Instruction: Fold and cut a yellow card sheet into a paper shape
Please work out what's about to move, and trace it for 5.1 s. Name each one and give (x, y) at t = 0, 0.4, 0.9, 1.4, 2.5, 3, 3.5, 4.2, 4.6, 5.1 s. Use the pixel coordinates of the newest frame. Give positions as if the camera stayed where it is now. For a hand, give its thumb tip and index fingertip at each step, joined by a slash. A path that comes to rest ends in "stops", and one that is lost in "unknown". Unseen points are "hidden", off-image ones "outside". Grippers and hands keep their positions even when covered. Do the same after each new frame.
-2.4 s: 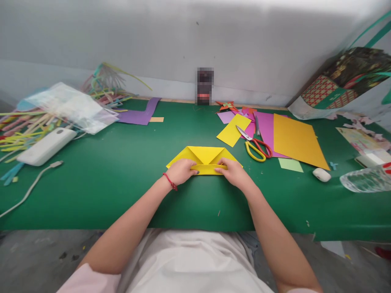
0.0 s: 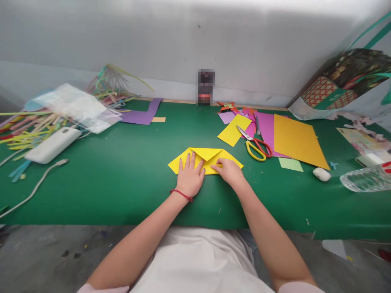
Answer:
right hand: (213, 166)/(215, 169) (215, 164)/(217, 164) (196, 147)/(198, 142) (200, 146)/(199, 147) (238, 145)/(230, 144) (226, 142)/(216, 146) (203, 155)/(197, 149) (234, 145)/(234, 142) (236, 144)/(234, 143) (208, 150)/(204, 148)

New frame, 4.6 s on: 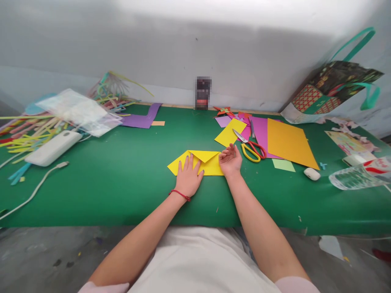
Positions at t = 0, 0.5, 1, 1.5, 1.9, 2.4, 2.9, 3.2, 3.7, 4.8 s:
folded yellow card sheet: (204, 164) (204, 164) (203, 164) (203, 165) (204, 165) (204, 164) (204, 164) (204, 164) (200, 164) (194, 157)
red and yellow handled scissors: (249, 145) (249, 145) (249, 145) (249, 145) (249, 145) (249, 145) (249, 145) (249, 145) (248, 144) (222, 146)
left hand: (203, 171)/(200, 161) (203, 171)/(200, 162) (195, 168)/(193, 157) (200, 157)/(198, 149) (200, 158)/(197, 149) (201, 157)/(199, 149) (203, 158)/(200, 149) (203, 159)/(200, 149) (197, 155)/(197, 152) (187, 147)/(192, 147)
right hand: (232, 146)/(231, 145) (206, 153)/(202, 150) (201, 155)/(201, 149) (202, 156)/(201, 150) (202, 156)/(201, 149) (203, 156)/(201, 149) (209, 153)/(204, 148) (225, 150)/(220, 144) (251, 150)/(254, 144) (216, 150)/(217, 145)

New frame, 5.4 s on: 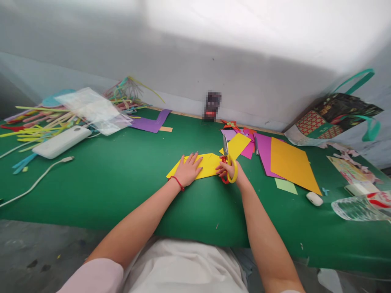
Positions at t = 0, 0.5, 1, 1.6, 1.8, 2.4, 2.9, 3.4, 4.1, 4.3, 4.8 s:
red and yellow handled scissors: (228, 160) (210, 152) (214, 153) (213, 156) (214, 157) (213, 156) (217, 155) (211, 155) (211, 161) (222, 161) (232, 160)
left hand: (201, 168)/(202, 159) (200, 167)/(202, 159) (200, 168)/(203, 160) (182, 153)/(190, 158) (185, 153)/(191, 155) (201, 168)/(205, 161) stops
right hand: (217, 161)/(220, 157) (205, 148)/(203, 149) (206, 153)/(206, 152) (206, 153)/(207, 152) (206, 155)/(209, 153) (207, 154)/(208, 153) (211, 151)/(213, 150) (205, 159)/(204, 153) (205, 167)/(204, 163) (216, 165)/(215, 160) (226, 164)/(226, 159)

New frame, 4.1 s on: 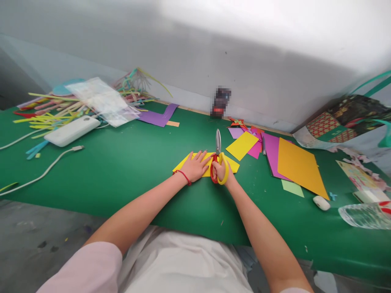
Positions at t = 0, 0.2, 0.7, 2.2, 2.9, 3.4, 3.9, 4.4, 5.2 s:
red and yellow handled scissors: (219, 158) (230, 159) (241, 158) (244, 160) (216, 150) (216, 153) (218, 159) (212, 159) (214, 159)
right hand: (212, 163)/(211, 160) (223, 162)/(222, 157) (233, 161)/(233, 157) (237, 163)/(237, 158) (208, 152)/(208, 148) (210, 158)/(209, 153) (211, 165)/(209, 157) (205, 167)/(204, 159) (206, 166)/(206, 159)

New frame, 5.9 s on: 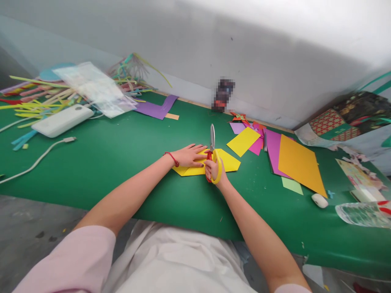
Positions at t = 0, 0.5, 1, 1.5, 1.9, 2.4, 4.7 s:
red and yellow handled scissors: (213, 155) (198, 156) (208, 154) (216, 150) (215, 154) hidden hidden
right hand: (205, 162)/(205, 154) (193, 166)/(192, 156) (197, 156)/(198, 150) (206, 153)/(209, 147) (205, 159)/(206, 154) unknown

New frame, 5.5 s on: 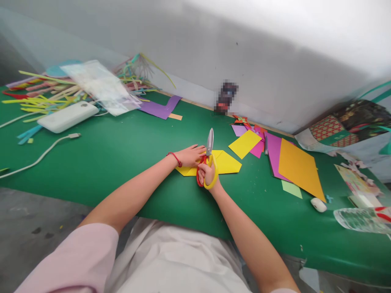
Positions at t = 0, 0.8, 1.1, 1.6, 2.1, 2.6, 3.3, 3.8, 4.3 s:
red and yellow handled scissors: (208, 160) (239, 156) (235, 155) (230, 156) (215, 162) (209, 164) (232, 157) (243, 158) (252, 159)
right hand: (199, 164)/(202, 162) (229, 154)/(233, 151) (228, 152)/(232, 151) (221, 154)/(224, 152) (206, 164)/(209, 159) (200, 167)/(201, 161) (223, 155)/(227, 153) unknown

